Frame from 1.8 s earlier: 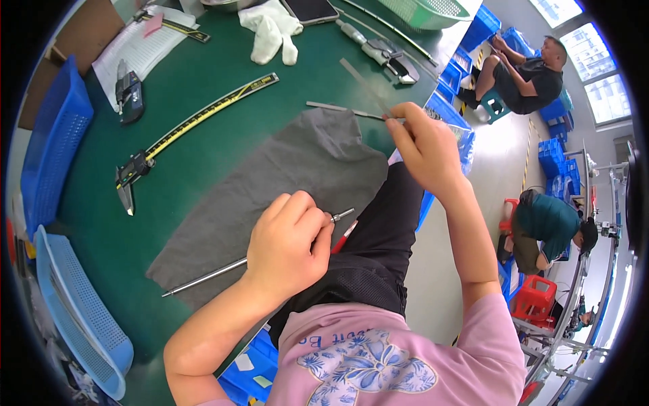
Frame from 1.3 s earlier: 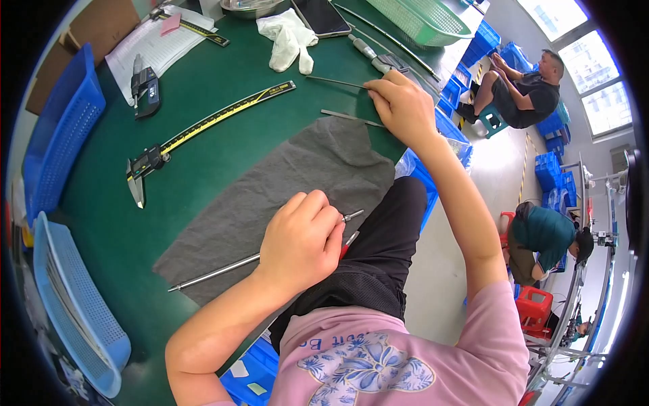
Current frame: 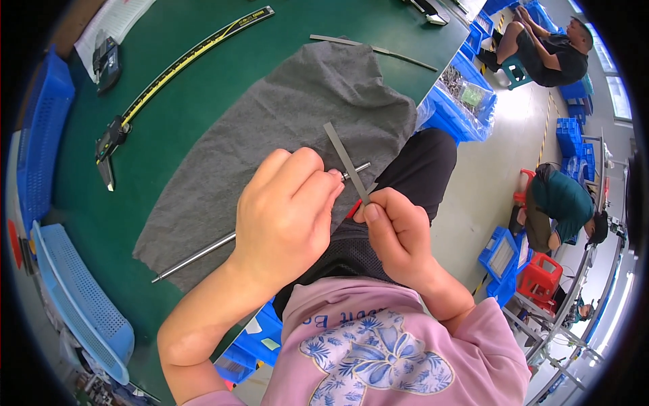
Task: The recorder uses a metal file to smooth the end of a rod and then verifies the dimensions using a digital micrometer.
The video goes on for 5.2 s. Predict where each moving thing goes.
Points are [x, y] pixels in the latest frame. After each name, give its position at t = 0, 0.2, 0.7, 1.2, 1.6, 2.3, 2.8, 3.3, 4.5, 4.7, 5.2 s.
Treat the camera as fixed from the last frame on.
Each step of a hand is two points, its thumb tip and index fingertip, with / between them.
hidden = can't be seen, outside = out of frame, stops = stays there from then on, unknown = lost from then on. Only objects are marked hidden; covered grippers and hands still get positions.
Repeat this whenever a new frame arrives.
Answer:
long flat metal file: [357, 183] [357, 184] [357, 184] [358, 185] [357, 187] [358, 193] [424, 110] [358, 15] stops
small flat metal file: [371, 48] [371, 48] [371, 48] [371, 48] [371, 48] [371, 48] [371, 48] [371, 48] [361, 199] [354, 188] [351, 181]
right hand: [364, 211]/[358, 215] [365, 213]/[361, 216] [363, 208]/[360, 213] [360, 209]/[359, 212] [362, 211]/[359, 215] [362, 214]/[360, 219] [425, 152]/[416, 149] [376, 13]/[366, 6] [365, 218]/[366, 204] [369, 218]/[362, 195] [378, 227]/[360, 196]

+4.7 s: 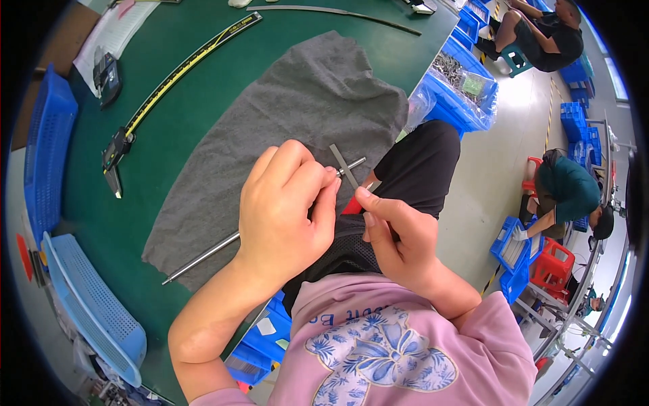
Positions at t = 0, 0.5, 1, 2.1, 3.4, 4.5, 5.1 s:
right hand: [370, 212]/[361, 188] [380, 220]/[359, 190] [382, 223]/[359, 190] [381, 233]/[359, 196] [369, 219]/[352, 190] [367, 217]/[351, 191] [383, 230]/[360, 197]

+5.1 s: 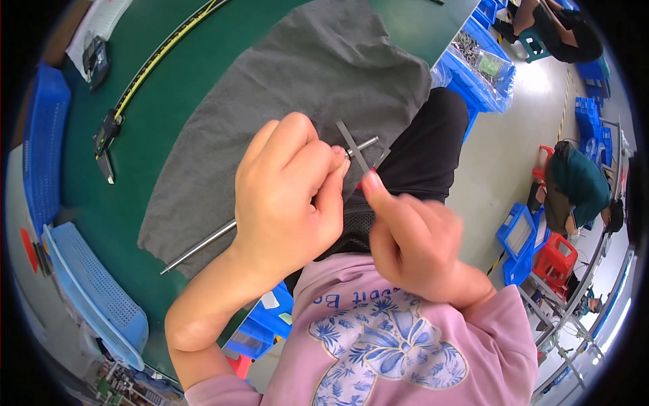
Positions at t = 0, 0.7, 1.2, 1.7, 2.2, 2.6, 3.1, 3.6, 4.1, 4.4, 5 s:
long steel rod with collar: [224, 229] [225, 230] [226, 230] [225, 231] [226, 231] [223, 233] [221, 234] [226, 242] [229, 241] [232, 241] [235, 240]
small flat metal file: [362, 162] [366, 171] [366, 169] [371, 177] [368, 177] [411, 201] [382, 195] [376, 199] [371, 197] stops
left hand: [333, 167]/[330, 170] [334, 168]/[330, 171] [334, 168]/[331, 171] [333, 167]/[329, 169] [332, 165]/[328, 171] [328, 165]/[326, 169] [327, 167]/[329, 162] [338, 174]/[341, 167] [339, 176]/[341, 171] [337, 175]/[337, 179] [341, 175]/[339, 182]
right hand: [394, 215]/[371, 179] [396, 215]/[371, 179] [397, 214]/[374, 177] [399, 219]/[373, 185] [395, 222]/[374, 184] [418, 235]/[408, 209] [400, 225]/[391, 207] [396, 232]/[386, 209] [390, 232]/[380, 206] [389, 230]/[376, 200] [391, 230]/[376, 196]

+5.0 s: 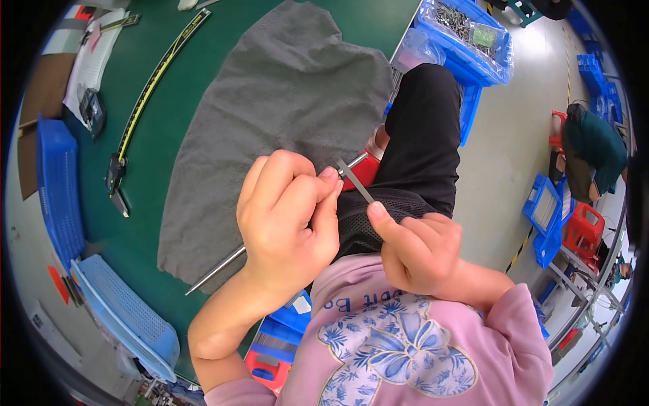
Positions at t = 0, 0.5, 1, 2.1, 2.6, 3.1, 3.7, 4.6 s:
small flat metal file: [365, 194] [358, 181] [337, 156] [338, 152] [343, 160] [345, 166] [396, 192] [383, 188]
right hand: [394, 225]/[368, 195] [390, 217]/[364, 187] [383, 208]/[354, 173] [375, 190]/[346, 163] [380, 198]/[355, 172] [380, 202]/[355, 177] [410, 212]/[399, 201] [400, 212]/[388, 196]

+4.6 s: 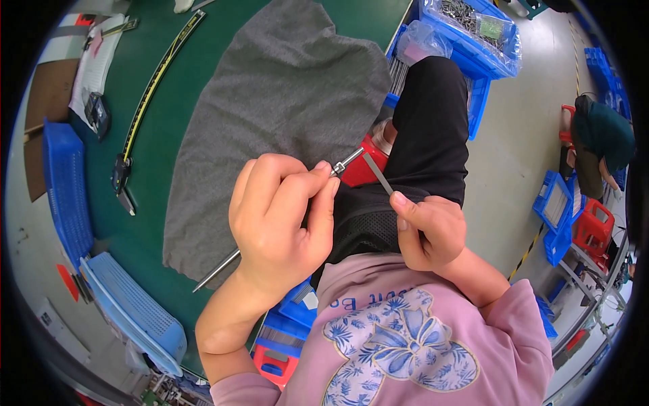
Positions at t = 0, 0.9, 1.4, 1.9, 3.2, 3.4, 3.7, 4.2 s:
small flat metal file: [386, 186] [384, 189] [366, 189] [369, 191] [344, 157] stops
right hand: [405, 210]/[391, 193] [403, 213]/[391, 196] [391, 215]/[375, 199] [398, 224]/[374, 198] [379, 201]/[351, 171] [382, 197]/[356, 171] [377, 190]/[353, 170] [372, 184]/[351, 169]

